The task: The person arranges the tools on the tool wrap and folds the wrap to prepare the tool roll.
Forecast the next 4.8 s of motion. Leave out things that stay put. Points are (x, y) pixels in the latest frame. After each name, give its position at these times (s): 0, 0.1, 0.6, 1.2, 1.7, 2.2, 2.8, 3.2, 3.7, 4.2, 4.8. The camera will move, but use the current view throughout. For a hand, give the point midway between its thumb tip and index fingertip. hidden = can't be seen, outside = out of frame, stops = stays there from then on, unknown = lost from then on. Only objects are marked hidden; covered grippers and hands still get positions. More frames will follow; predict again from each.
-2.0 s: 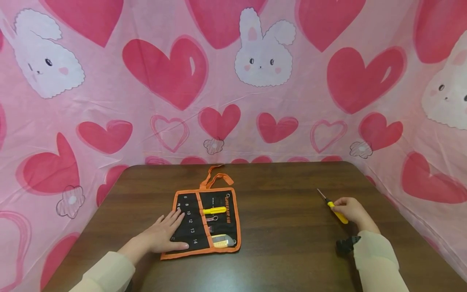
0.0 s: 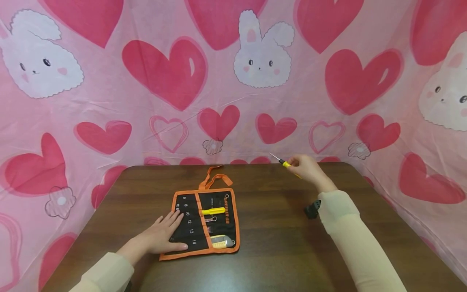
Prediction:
yellow-handled screwdriver: (286, 165) (284, 164) (271, 161) (251, 161) (236, 167) (229, 174) (223, 187) (221, 195) (222, 200) (220, 201) (213, 202)
right hand: (289, 168) (287, 167) (273, 164) (253, 164) (237, 170) (229, 177) (223, 189) (221, 197) (222, 203) (219, 204) (213, 206)

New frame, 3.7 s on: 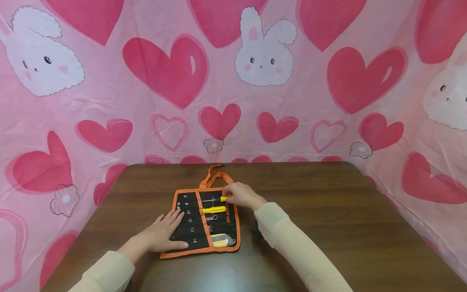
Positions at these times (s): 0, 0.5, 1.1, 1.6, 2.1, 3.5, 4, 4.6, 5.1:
yellow-handled screwdriver: (223, 199) (221, 200) (214, 202) (211, 203) stops
right hand: (223, 202) (220, 203) (213, 205) (209, 205) (206, 206) (204, 206) (213, 202) (221, 205) (218, 204)

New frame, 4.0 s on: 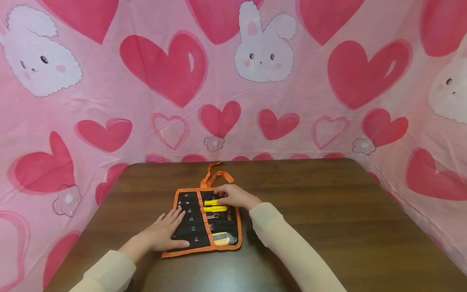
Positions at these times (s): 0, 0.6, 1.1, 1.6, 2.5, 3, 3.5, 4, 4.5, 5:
black tool wrap with orange trim: (204, 220) (204, 220) (204, 220) (204, 220) (204, 220) (204, 221) (204, 219) (205, 211) stops
right hand: (214, 200) (222, 204) (219, 203) (220, 201) (232, 231) (239, 247) (238, 241) (237, 233) (237, 221) (235, 213)

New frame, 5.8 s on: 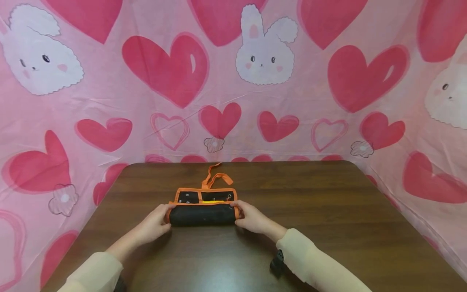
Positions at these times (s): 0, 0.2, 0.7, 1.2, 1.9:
left hand: (171, 218) (172, 215) (173, 212) (180, 199) (183, 200)
right hand: (231, 215) (233, 214) (234, 208) (238, 198) (240, 199)

